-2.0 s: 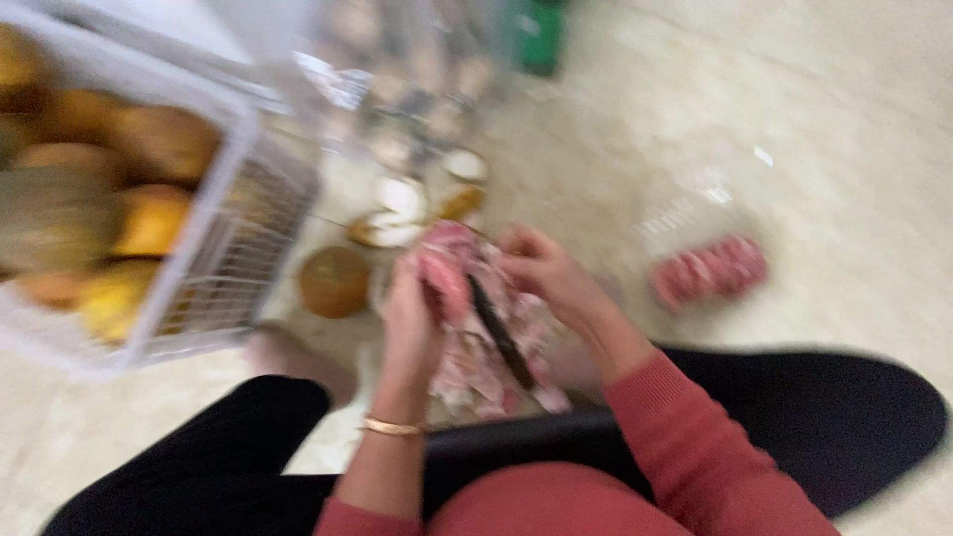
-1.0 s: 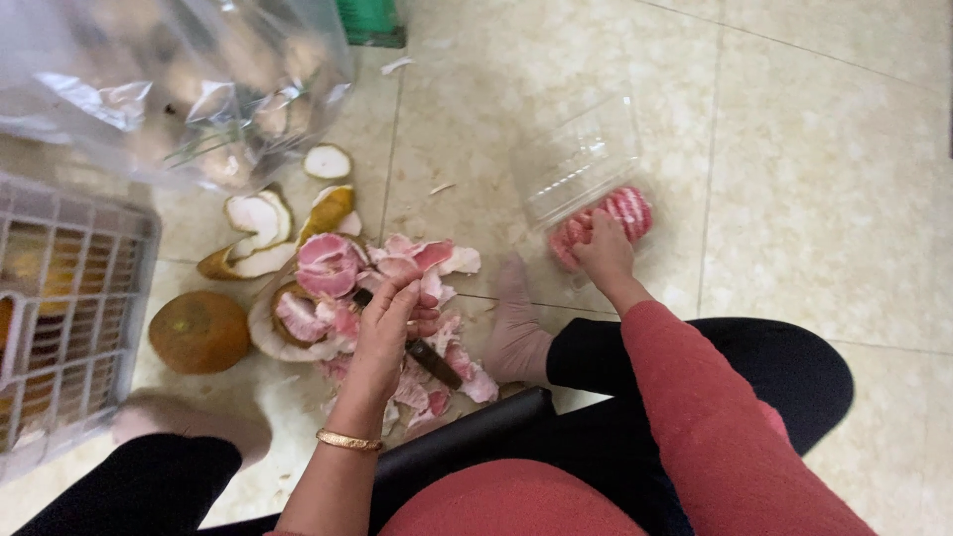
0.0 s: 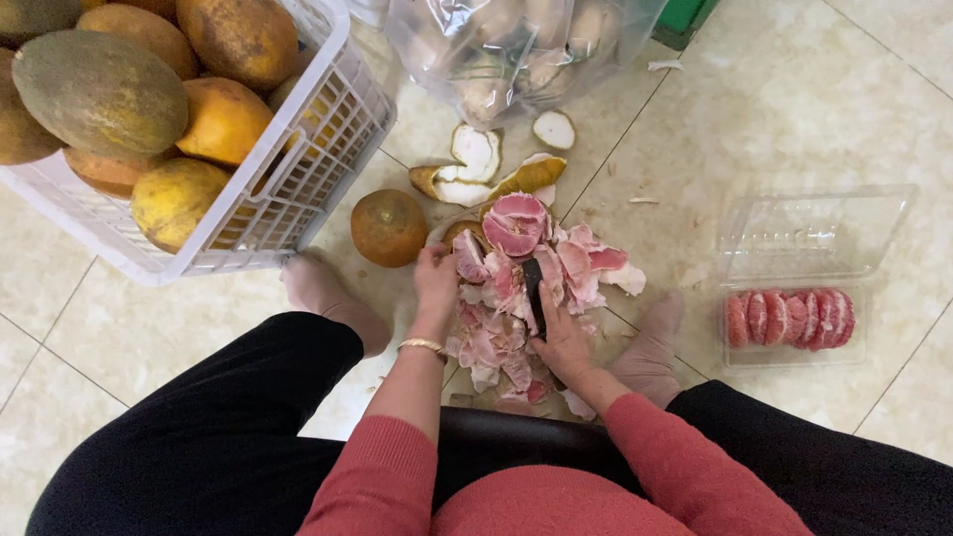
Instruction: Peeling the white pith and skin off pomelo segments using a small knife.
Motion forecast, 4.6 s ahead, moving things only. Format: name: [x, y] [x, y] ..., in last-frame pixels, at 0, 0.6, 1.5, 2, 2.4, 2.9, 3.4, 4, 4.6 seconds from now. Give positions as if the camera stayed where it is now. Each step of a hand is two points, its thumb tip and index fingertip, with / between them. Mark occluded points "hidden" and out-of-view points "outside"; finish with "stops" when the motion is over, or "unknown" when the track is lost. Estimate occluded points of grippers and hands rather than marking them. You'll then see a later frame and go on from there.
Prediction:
small knife with wooden handle: [536, 302] [590, 339] [581, 448] [587, 430] [611, 433] [610, 434] [619, 433] [622, 430] [625, 421]
pomelo segment with white pith and skin: [469, 256] [471, 257] [483, 251] [490, 262] [504, 270] [537, 284] [529, 286] [554, 303] [554, 306]
left hand: [451, 256]/[443, 248] [470, 256]/[465, 252] [438, 210]/[470, 224] [447, 223]/[478, 221] [465, 250]/[494, 230] [511, 258]/[535, 246] [502, 262]/[539, 243] [527, 283]/[567, 258] [529, 277]/[572, 253]
right hand: [532, 342]/[543, 285] [587, 330]/[564, 295] [536, 408]/[527, 309] [539, 403]/[542, 311] [547, 406]/[559, 314] [558, 404]/[576, 297] [587, 410]/[599, 303] [565, 397]/[588, 292] [570, 400]/[595, 280]

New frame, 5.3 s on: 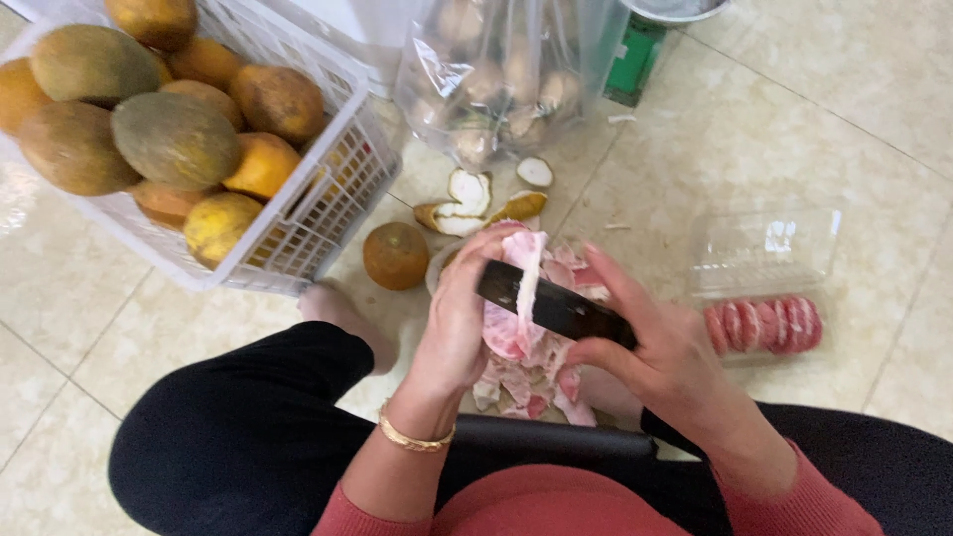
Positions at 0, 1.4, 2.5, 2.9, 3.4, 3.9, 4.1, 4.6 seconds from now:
small knife with wooden handle: [584, 317] [620, 301] [575, 372] [558, 381] [571, 387] [564, 387] [584, 390] [572, 386]
pomelo segment with white pith and skin: [514, 305] [511, 339] [476, 265] [478, 270] [485, 271] [478, 271] [477, 272] [487, 274]
left hand: [487, 255]/[526, 239] [513, 287]/[561, 306] [421, 239]/[462, 210] [419, 248]/[462, 214] [436, 264]/[468, 218] [445, 279]/[451, 225] [412, 263]/[445, 216] [440, 267]/[467, 221]
right hand: [575, 357]/[591, 252] [639, 242]/[617, 305] [562, 363]/[542, 282] [525, 393]/[509, 291] [529, 386]/[509, 294] [523, 371]/[504, 295] [549, 351]/[523, 283] [527, 371]/[508, 275]

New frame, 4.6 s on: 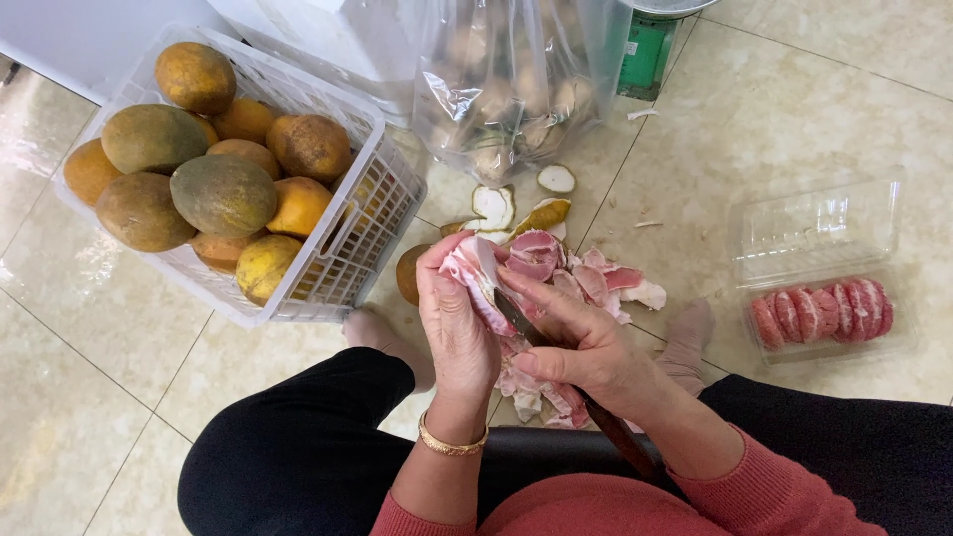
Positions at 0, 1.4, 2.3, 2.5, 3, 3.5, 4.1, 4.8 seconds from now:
small knife with wooden handle: [570, 381] [592, 369] [608, 362] [601, 360] [558, 373] [601, 363] [590, 348] [612, 380]
pomelo segment with white pith and skin: [479, 280] [512, 294] [510, 276] [502, 272] [463, 258] [489, 262] [502, 278] [466, 266]
left hand: [431, 277]/[460, 232] [488, 282]/[510, 248] [508, 270]/[489, 246] [487, 260]/[476, 253] [469, 263]/[431, 248] [459, 245]/[470, 221] [500, 258]/[488, 233] [426, 257]/[435, 240]
right hand: [525, 369]/[503, 279] [548, 336]/[538, 261] [582, 292]/[551, 244] [577, 284]/[544, 238] [517, 335]/[516, 269] [559, 307]/[546, 253] [560, 299]/[547, 250] [554, 326]/[579, 295]

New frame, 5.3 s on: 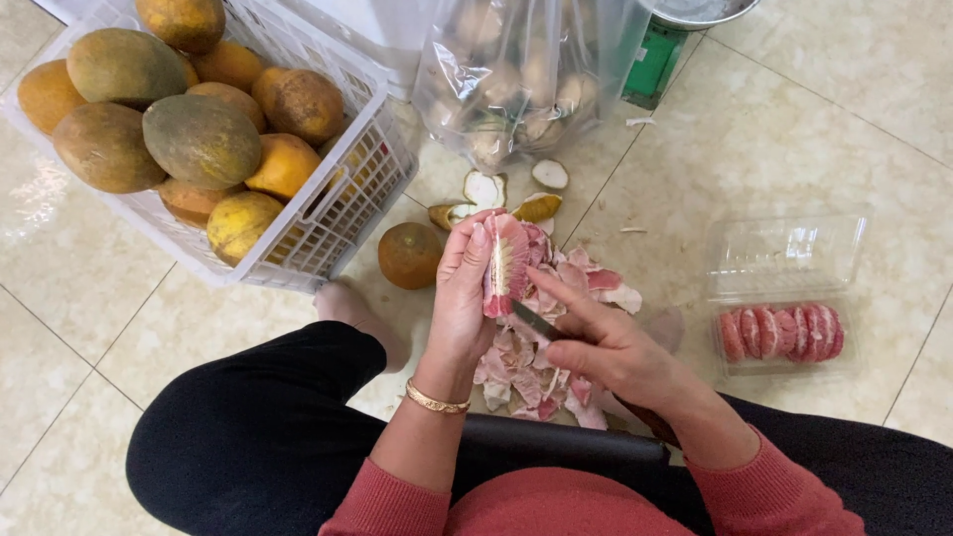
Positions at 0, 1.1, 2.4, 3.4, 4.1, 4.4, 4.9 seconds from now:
left hand: [477, 230]/[493, 214] [475, 233]/[493, 213] [472, 230]/[486, 211] [469, 246]/[474, 220] [480, 240]/[493, 222] [476, 251]/[488, 227] [484, 258]/[492, 233]
right hand: [548, 356]/[532, 268] [538, 342]/[521, 283] [535, 339]/[521, 285] [555, 315]/[527, 265] [542, 343]/[531, 259] [547, 334]/[530, 266] [544, 331]/[534, 263]

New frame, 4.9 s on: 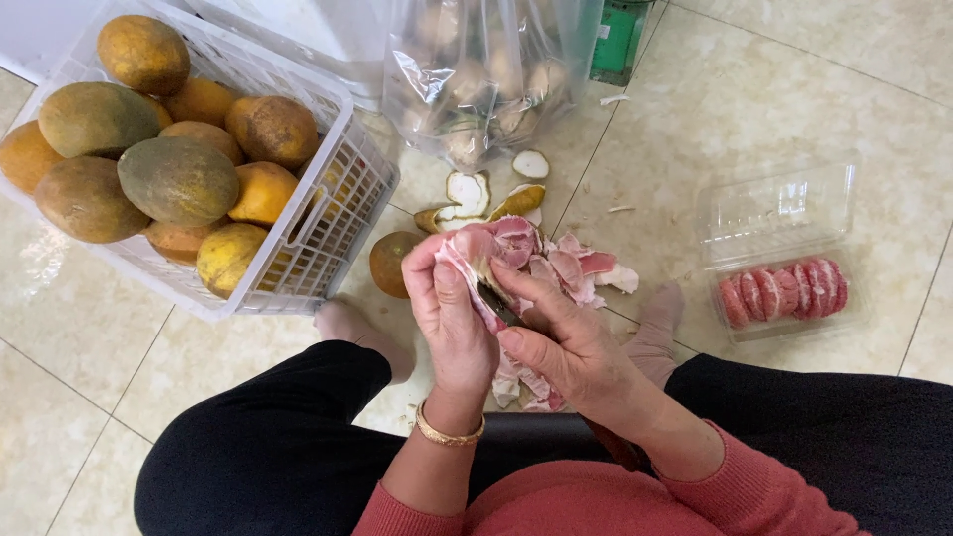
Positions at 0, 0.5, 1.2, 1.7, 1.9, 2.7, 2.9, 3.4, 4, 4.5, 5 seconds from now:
small knife with wooden handle: [557, 369] [553, 368] [577, 373] [588, 377] [592, 371] [595, 360] [601, 365] [591, 366] [605, 366] [597, 370] [566, 357]
pomelo segment with white pith and skin: [476, 271] [477, 277] [481, 289] [484, 298] [488, 299] [496, 298] [491, 280] [489, 276] [465, 263] [475, 250] [482, 243]
left hand: [440, 267]/[447, 241] [438, 266]/[447, 243] [441, 273]/[452, 249] [438, 275]/[460, 255] [445, 270]/[468, 252] [461, 254]/[485, 238] [454, 248]/[469, 239] [456, 246]/[472, 230] [418, 237]/[439, 221] [462, 243]/[441, 213] [485, 259]/[451, 217]
right hand: [508, 333]/[491, 265] [510, 334]/[496, 256] [545, 302]/[499, 268] [560, 307]/[497, 288] [566, 309]/[505, 287] [570, 306]/[517, 274] [566, 315]/[518, 279] [556, 311]/[524, 270] [570, 307]/[544, 274] [563, 310]/[541, 258] [535, 305]/[520, 251]

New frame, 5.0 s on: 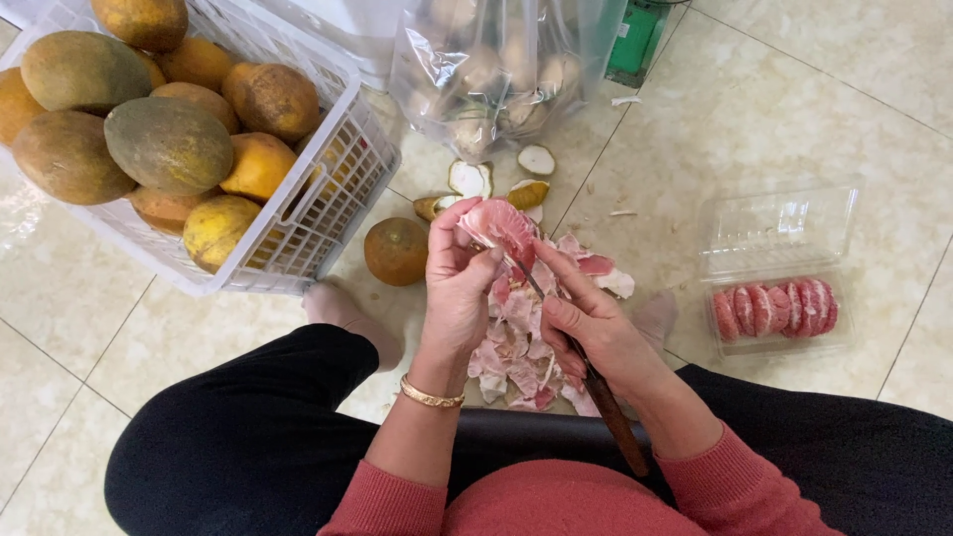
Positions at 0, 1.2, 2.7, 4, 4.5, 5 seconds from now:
small knife with wooden handle: [578, 354] [597, 366] [627, 388] [615, 375] stops
pomelo segment with white pith and skin: [500, 232] [515, 244] [521, 254] [541, 262] [546, 265] [556, 270]
left hand: [502, 249]/[471, 203] [527, 271]/[503, 212] [531, 280]/[502, 227] [544, 292]/[531, 226] [544, 293]/[540, 229] [551, 298]/[548, 230]
right hand: [551, 299]/[539, 243] [554, 308]/[549, 242] [583, 324]/[571, 263] [565, 320]/[569, 251] [569, 323]/[575, 242] [571, 322]/[581, 245]

